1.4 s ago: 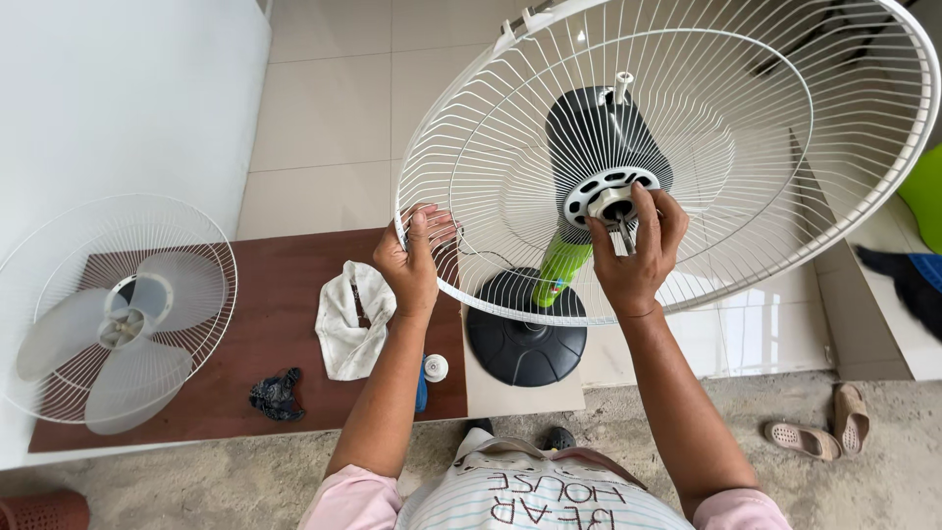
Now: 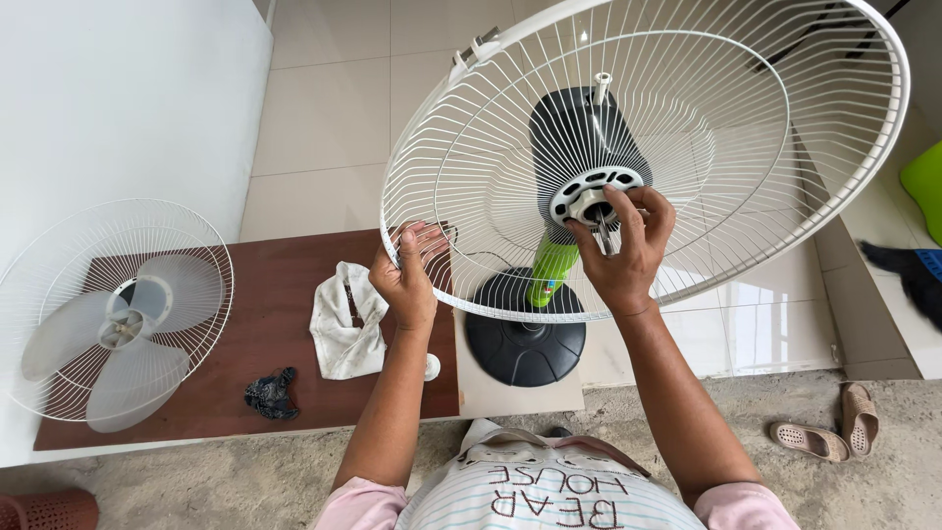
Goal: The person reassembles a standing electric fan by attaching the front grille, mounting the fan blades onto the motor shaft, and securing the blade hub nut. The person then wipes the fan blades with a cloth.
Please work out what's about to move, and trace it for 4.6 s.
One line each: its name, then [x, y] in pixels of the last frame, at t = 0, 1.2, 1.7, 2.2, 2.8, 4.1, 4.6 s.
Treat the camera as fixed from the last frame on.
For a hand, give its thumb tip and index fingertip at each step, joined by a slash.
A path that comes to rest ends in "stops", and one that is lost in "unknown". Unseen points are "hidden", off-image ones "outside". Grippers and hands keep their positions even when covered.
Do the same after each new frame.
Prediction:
right hand: [570, 223]/[605, 191] [567, 243]/[624, 203] [569, 252]/[614, 236] [584, 241]/[626, 210] [572, 222]/[608, 189] [576, 244]/[622, 220] [578, 245]/[622, 210]

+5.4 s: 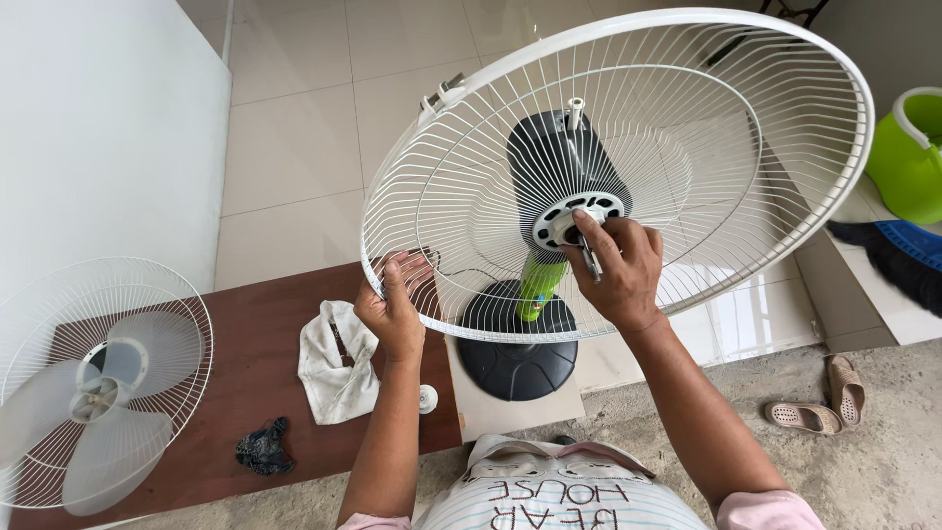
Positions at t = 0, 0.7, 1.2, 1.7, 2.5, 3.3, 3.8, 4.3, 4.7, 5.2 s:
standing fan head with white wire rear grille: [606, 171] [610, 172] [611, 170] [599, 162] [617, 166] [604, 164] [614, 161] [614, 158] [616, 158] [585, 158]
white plastic grille lock nut: [575, 228] [567, 235] [573, 234] [581, 223] [588, 211] [615, 229] [599, 230] [610, 234] [608, 252] [610, 287]
left hand: [392, 262]/[404, 254] [394, 264]/[406, 255] [396, 263]/[408, 252] [394, 261]/[405, 251] [402, 261]/[412, 252] [402, 265]/[411, 255] [411, 270]/[422, 257] [413, 271]/[425, 260] [424, 267]/[429, 254] [449, 294]/[426, 274]
right hand: [568, 250]/[583, 219] [554, 236]/[593, 216] [562, 247]/[602, 218] [552, 216]/[595, 221] [557, 229]/[607, 214] [548, 230]/[606, 217] [559, 213]/[608, 213] [560, 204]/[606, 217] [567, 214]/[614, 212] [568, 244]/[614, 208]

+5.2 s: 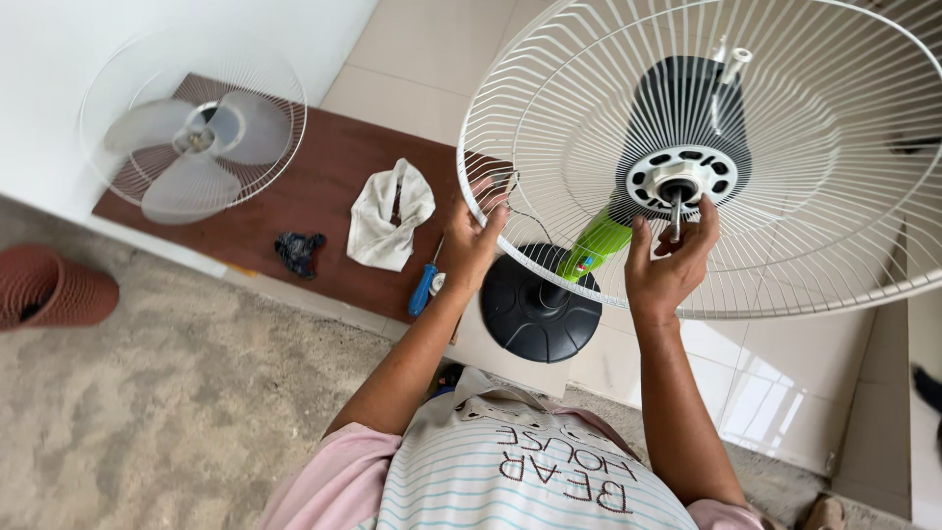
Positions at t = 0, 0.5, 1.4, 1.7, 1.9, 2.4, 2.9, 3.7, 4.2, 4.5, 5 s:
standing fan head with white wire rear grille: [704, 140] [689, 130] [745, 161] [752, 181] [736, 187] [770, 187] [753, 188] [739, 134] [723, 123] [721, 131] [247, 100]
left hand: [501, 208]/[490, 181] [490, 222]/[487, 199] [557, 50]/[553, 31] [557, 67]/[555, 51] [570, 71]/[560, 56] [563, 60]/[554, 51] [531, 71]/[526, 60] [452, 129]/[446, 92] [464, 177]/[441, 142] [476, 195]/[465, 161] [427, 226]/[418, 193]
right hand: [637, 216]/[703, 201] [541, 263]/[553, 244] [572, 183]/[587, 165] [751, 17]/outside outside outside outside [824, 265]/[838, 255] [745, 285]/[755, 279] [727, 287]/[733, 286] [567, 283]/[574, 280]

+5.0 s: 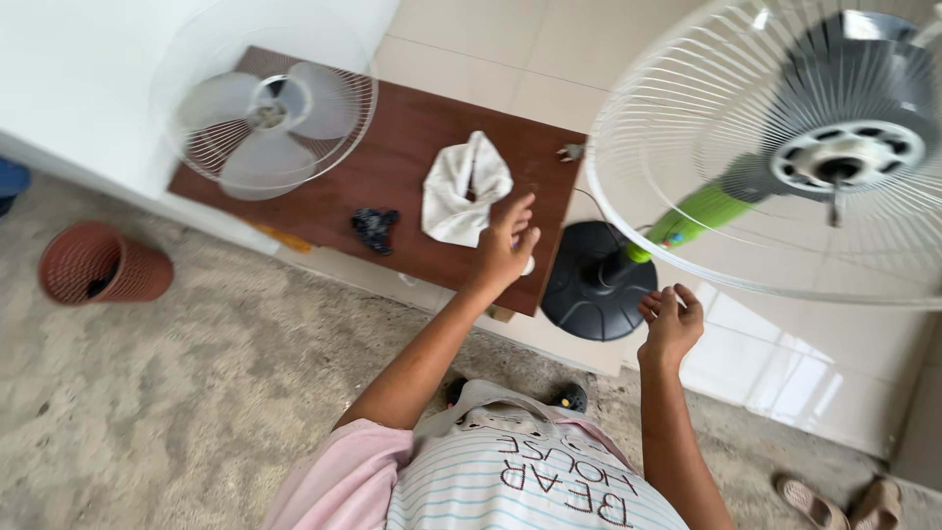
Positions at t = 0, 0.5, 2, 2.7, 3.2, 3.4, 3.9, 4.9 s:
translucent three-blade fan propeller: [268, 115] [268, 115] [251, 114] [280, 106] [320, 122] [332, 124] [338, 124] [326, 121]
left hand: [539, 228]/[531, 192] [425, 242]/[419, 220] [233, 140]/[225, 120] [311, 154]/[284, 74] [336, 153]/[327, 115] [349, 151]/[340, 133] [348, 138]/[346, 139] [363, 188]/[350, 104]
right hand: [670, 289]/[674, 287] [509, 262]/[508, 256] [299, 170]/[308, 172] [344, 163]/[345, 157] [397, 186]/[396, 176] [406, 186]/[406, 178] [409, 184]/[410, 179] [387, 169]/[389, 159]

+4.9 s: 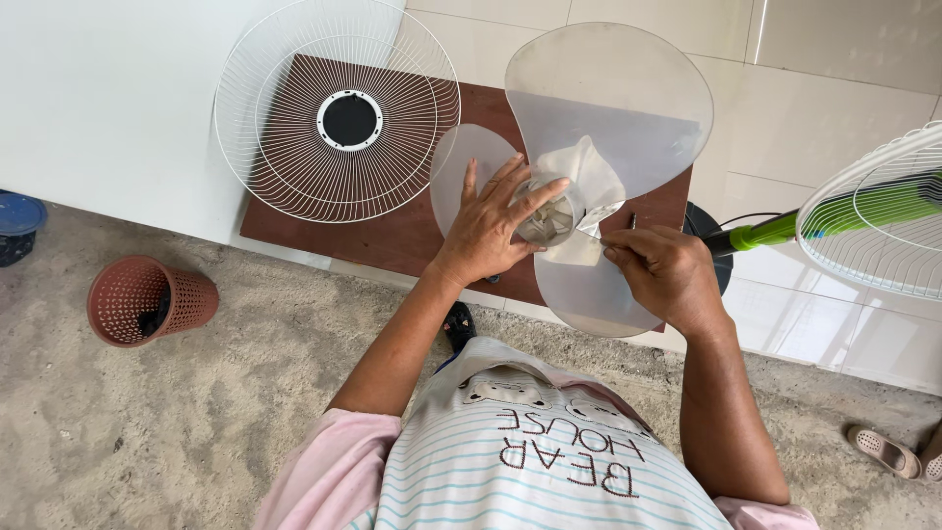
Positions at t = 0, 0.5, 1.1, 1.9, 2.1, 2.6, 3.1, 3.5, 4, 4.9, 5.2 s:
standing fan head with white wire rear grille: [883, 213] [883, 213] [883, 213] [883, 213] [883, 213] [883, 213] [883, 213] [883, 213] [883, 213] outside outside
translucent three-blade fan propeller: [546, 211] [503, 169] [526, 149] [530, 208] [553, 217] [606, 275] [685, 338] [840, 409] outside outside outside
left hand: [544, 254]/[557, 181] [536, 201]/[486, 131] [500, 183]/[455, 141] [471, 265]/[497, 218] [481, 262]/[499, 213] [567, 295]/[593, 248] [657, 343]/[678, 322] [769, 302]/[792, 273] [809, 216]/[811, 149] [847, 135]/[860, 82] [856, 130]/[874, 82]
right hand: [612, 250]/[611, 239] [630, 219]/[643, 179] [571, 253]/[547, 237] [514, 236]/[540, 166] [537, 243]/[574, 191] [613, 307]/[626, 274] [682, 374]/[677, 354] [835, 435]/[847, 409] outside outside outside

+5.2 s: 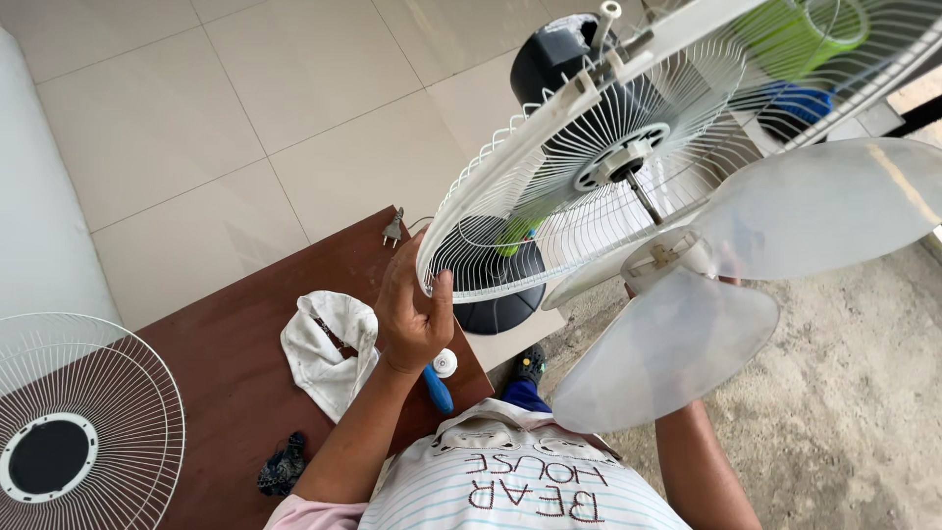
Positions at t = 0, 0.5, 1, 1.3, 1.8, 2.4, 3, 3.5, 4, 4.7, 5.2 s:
standing fan head with white wire rear grille: [630, 132] [649, 130] [668, 132] [662, 135] [602, 149] [610, 117] [618, 116] [625, 118] [629, 136] [632, 167] [629, 171]
translucent three-blade fan propeller: [665, 261] [669, 247] [679, 235] [690, 242] [696, 244] [694, 241] [689, 235] [684, 227] [685, 230] [702, 239] [690, 226]
left hand: [446, 271]/[424, 235] [448, 269]/[433, 239] [453, 273]/[438, 241] [462, 280]/[426, 257] [458, 277]/[443, 255] [452, 283]/[439, 256] [458, 295]/[450, 258] [466, 295]/[458, 256] [471, 300]/[469, 238] [484, 322]/[483, 265] [482, 328]/[487, 270]
right hand: [662, 293]/[706, 258] [686, 278]/[722, 230] [662, 258]/[681, 260] [674, 274]/[715, 250] [655, 277]/[745, 261] [656, 271]/[715, 238] [655, 266]/[705, 238] [653, 259]/[712, 230] [659, 261]/[723, 227] [684, 282]/[760, 244] [670, 253]/[749, 215]

